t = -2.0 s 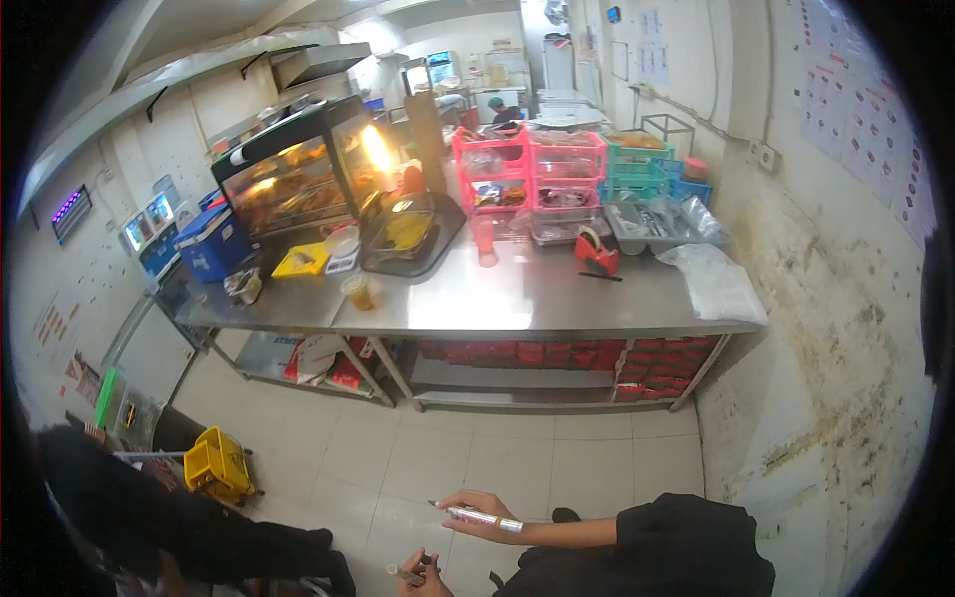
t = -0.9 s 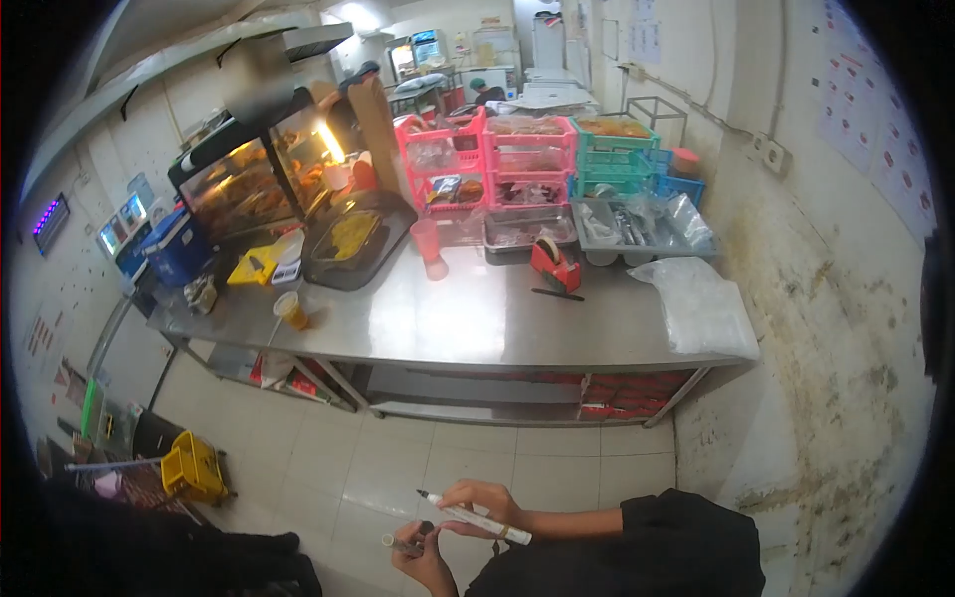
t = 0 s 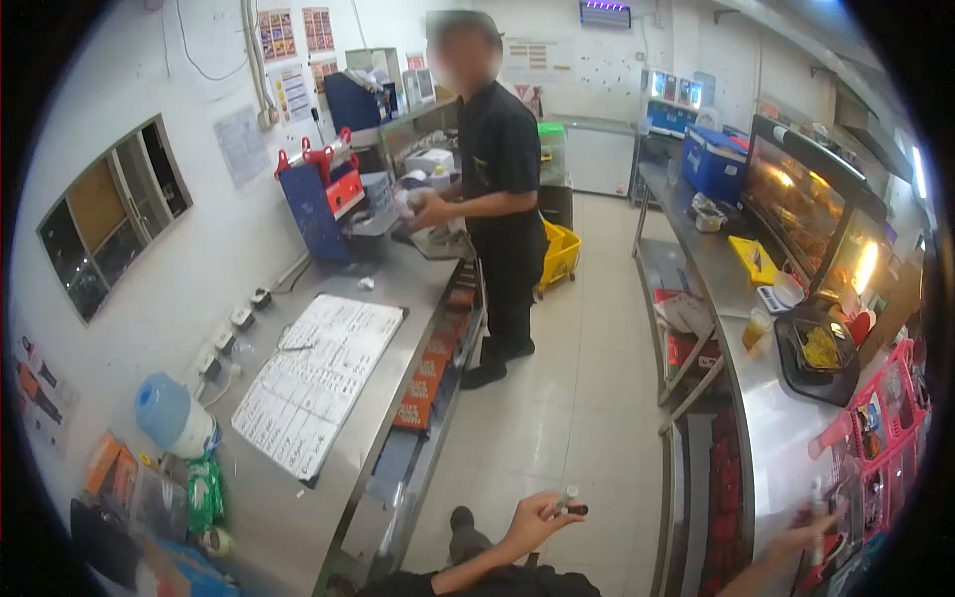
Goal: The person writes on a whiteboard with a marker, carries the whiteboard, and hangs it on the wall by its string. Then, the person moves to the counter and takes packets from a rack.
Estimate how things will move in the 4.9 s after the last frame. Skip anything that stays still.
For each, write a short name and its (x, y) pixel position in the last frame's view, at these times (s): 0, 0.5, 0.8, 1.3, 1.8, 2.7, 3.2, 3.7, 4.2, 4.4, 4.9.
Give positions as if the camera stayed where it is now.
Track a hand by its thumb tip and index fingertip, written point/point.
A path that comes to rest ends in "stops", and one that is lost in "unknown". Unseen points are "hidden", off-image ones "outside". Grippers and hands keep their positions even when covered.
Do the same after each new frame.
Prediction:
white marker: (818, 525) (838, 537) (771, 523) (684, 536) (680, 576) (645, 538) (565, 455) (417, 303) (369, 300) (348, 311) (343, 314)
white marker with spare black cap: (564, 501) (555, 502) (566, 497) (605, 496) (605, 502) (580, 523) (514, 472) (318, 403) (294, 477) stops
left hand: (578, 515)/(580, 500) (570, 515)/(575, 502) (578, 514)/(582, 506) (620, 517)/(624, 504) (630, 523)/(638, 509) (590, 542)/(594, 531) (511, 481)/(513, 473) (323, 405)/(324, 409) (298, 473)/(301, 481) stops
right hand: (826, 515)/(834, 503) (857, 521)/(865, 509) (772, 503)/(779, 489) (675, 515)/(685, 505) (666, 546)/(669, 547) (629, 514)/(618, 537) (529, 444)/(534, 464) (407, 292)/(407, 305) (348, 311)/(351, 309) (331, 318)/(336, 320) (325, 320)/(330, 323)

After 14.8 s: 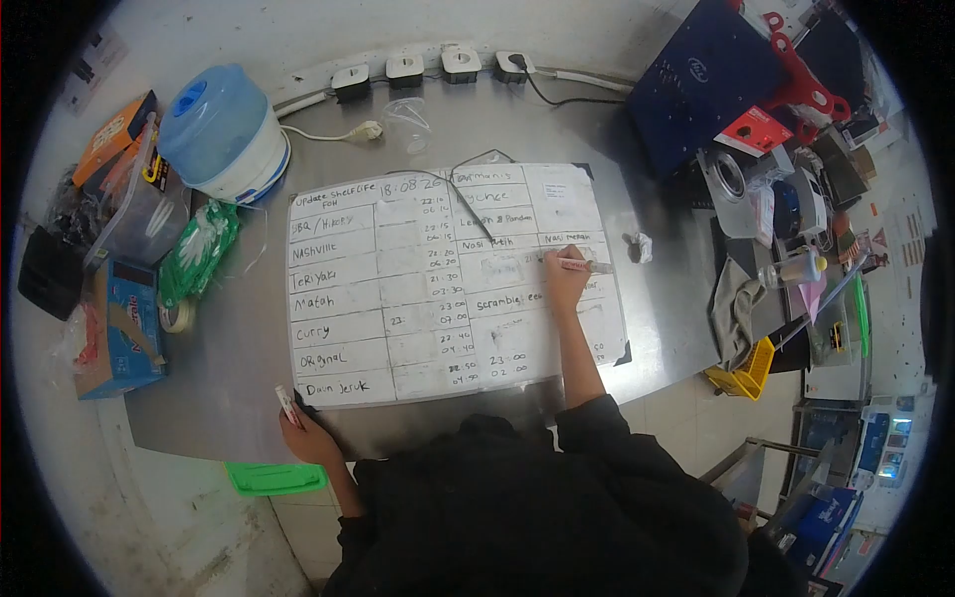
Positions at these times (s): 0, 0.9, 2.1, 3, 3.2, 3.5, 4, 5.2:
white marker: (582, 264) (628, 290) (665, 305) (651, 301) stops
right hand: (552, 251)/(555, 264) (643, 268)/(615, 258) (682, 283)/(682, 286) (677, 279)/(678, 256) (683, 280)/(671, 239) stops

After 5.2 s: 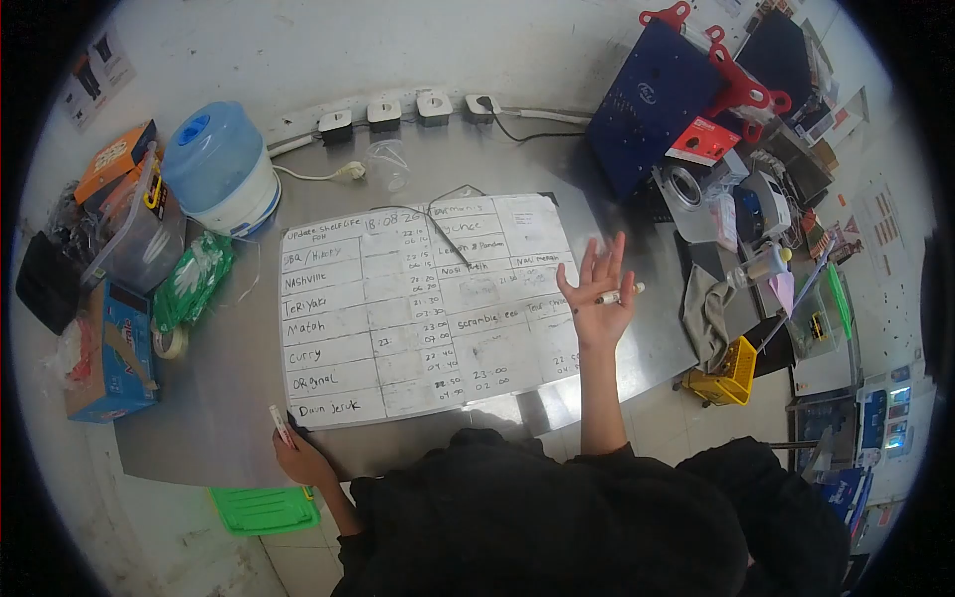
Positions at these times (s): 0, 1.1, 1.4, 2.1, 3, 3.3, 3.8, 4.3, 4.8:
white marker: (613, 296) (617, 296) (588, 294) (579, 285) (576, 291) (556, 294) (543, 288) (549, 287) (554, 291)
right hand: (634, 271)/(623, 238) (638, 274)/(625, 241) (602, 274)/(581, 246) (595, 266)/(574, 239) (585, 271)/(573, 267) (526, 276)/(529, 292) (511, 279)/(519, 292) (518, 278)/(525, 292) (525, 277)/(530, 292)

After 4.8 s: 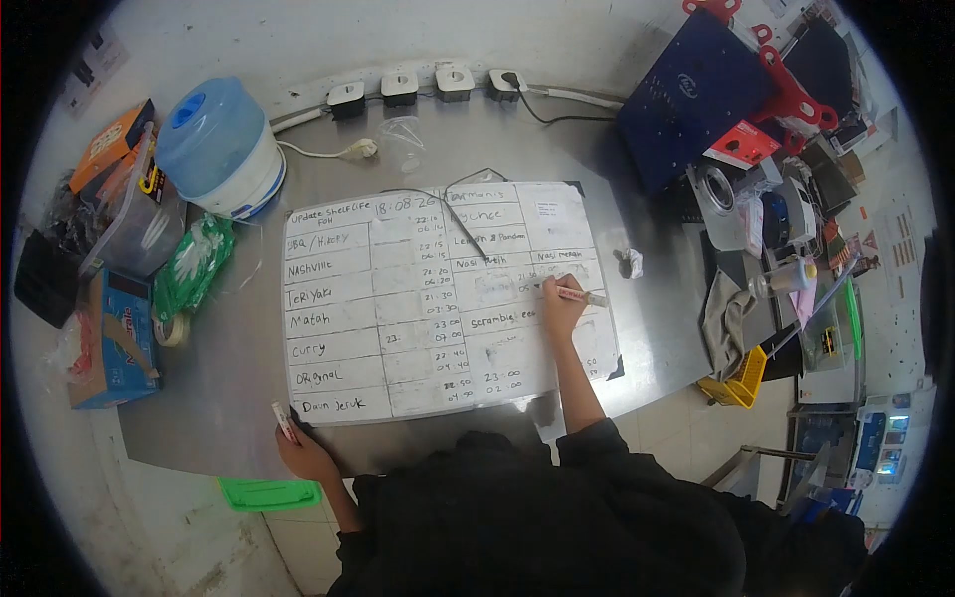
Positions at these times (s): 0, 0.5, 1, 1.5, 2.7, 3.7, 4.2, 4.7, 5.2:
white marker: (576, 294) (577, 294) (579, 294) (640, 326) (634, 298) (629, 297) stops
right hand: (546, 276)/(550, 293) (551, 277)/(553, 292) (550, 278)/(553, 295) (624, 289)/(619, 301) (613, 272)/(610, 279) (610, 272)/(608, 281) (604, 272)/(609, 271) stops

